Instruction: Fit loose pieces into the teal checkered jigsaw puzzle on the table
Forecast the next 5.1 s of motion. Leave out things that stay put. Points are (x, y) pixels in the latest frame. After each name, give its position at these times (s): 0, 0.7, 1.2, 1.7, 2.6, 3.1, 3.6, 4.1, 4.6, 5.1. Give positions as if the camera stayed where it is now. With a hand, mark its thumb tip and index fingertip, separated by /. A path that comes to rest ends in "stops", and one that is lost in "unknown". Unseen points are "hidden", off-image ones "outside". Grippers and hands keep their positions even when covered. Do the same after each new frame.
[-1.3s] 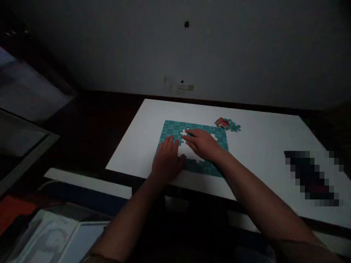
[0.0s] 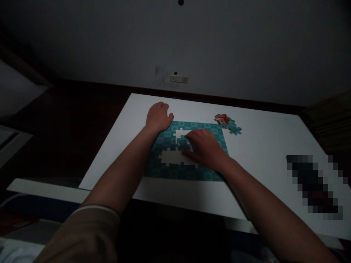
teal jigsaw piece: (184, 143) (184, 146) (184, 147) (176, 154) (172, 157) (172, 158) (171, 159) (170, 160) (180, 144) hidden
right hand: (185, 149)/(182, 140) (182, 151)/(181, 141) (184, 154)/(181, 146) (179, 152)/(176, 154) (176, 163)/(169, 158) (178, 162)/(169, 158) (176, 163)/(172, 160) (174, 165)/(174, 163) (187, 148)/(183, 147) (223, 125)/(222, 129)

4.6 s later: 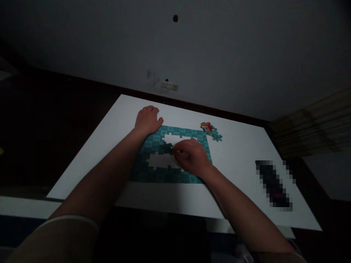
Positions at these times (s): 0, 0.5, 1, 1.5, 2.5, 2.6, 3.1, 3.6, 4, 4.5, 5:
small stack of jigsaw pieces with colorful and teal sides: (207, 127) (207, 127) (206, 128) (222, 121) (181, 149) (181, 149) (182, 151) (186, 147) hidden hidden hidden
right hand: (174, 153)/(171, 152) (207, 132)/(206, 136) (206, 131)/(209, 128) (218, 124)/(215, 125) (181, 146)/(178, 147) (180, 147)/(176, 144) (181, 155)/(177, 150) (182, 148)/(182, 144) (205, 135)/(199, 136) (189, 147)/(185, 142) (181, 154)/(180, 148)

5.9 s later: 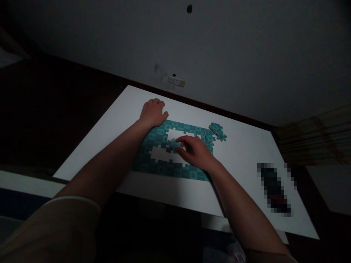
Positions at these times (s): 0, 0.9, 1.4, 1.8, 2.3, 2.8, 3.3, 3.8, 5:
teal jigsaw piece: (174, 145) (174, 152) (174, 153) (174, 148) (191, 130) (192, 131) (189, 133) (187, 134) (190, 137)
right hand: (177, 149)/(174, 144) (179, 157)/(176, 153) (178, 157)/(176, 153) (179, 152)/(174, 145) (196, 134)/(195, 135) (195, 135)/(196, 133) (192, 137)/(191, 133) (191, 138)/(190, 135) (188, 139)/(187, 133)

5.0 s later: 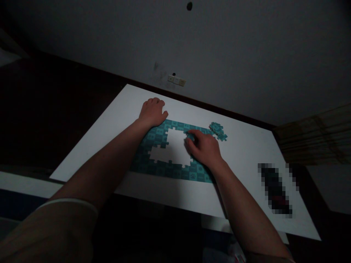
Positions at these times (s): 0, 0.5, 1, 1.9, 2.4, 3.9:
teal jigsaw piece: (190, 137) (190, 135) (186, 139) (186, 140) (186, 141) (176, 145)
right hand: (188, 139)/(186, 132) (194, 137)/(189, 132) (186, 144)/(185, 143) (190, 144)/(194, 146) (187, 144)/(191, 141) (176, 150)/(171, 141)

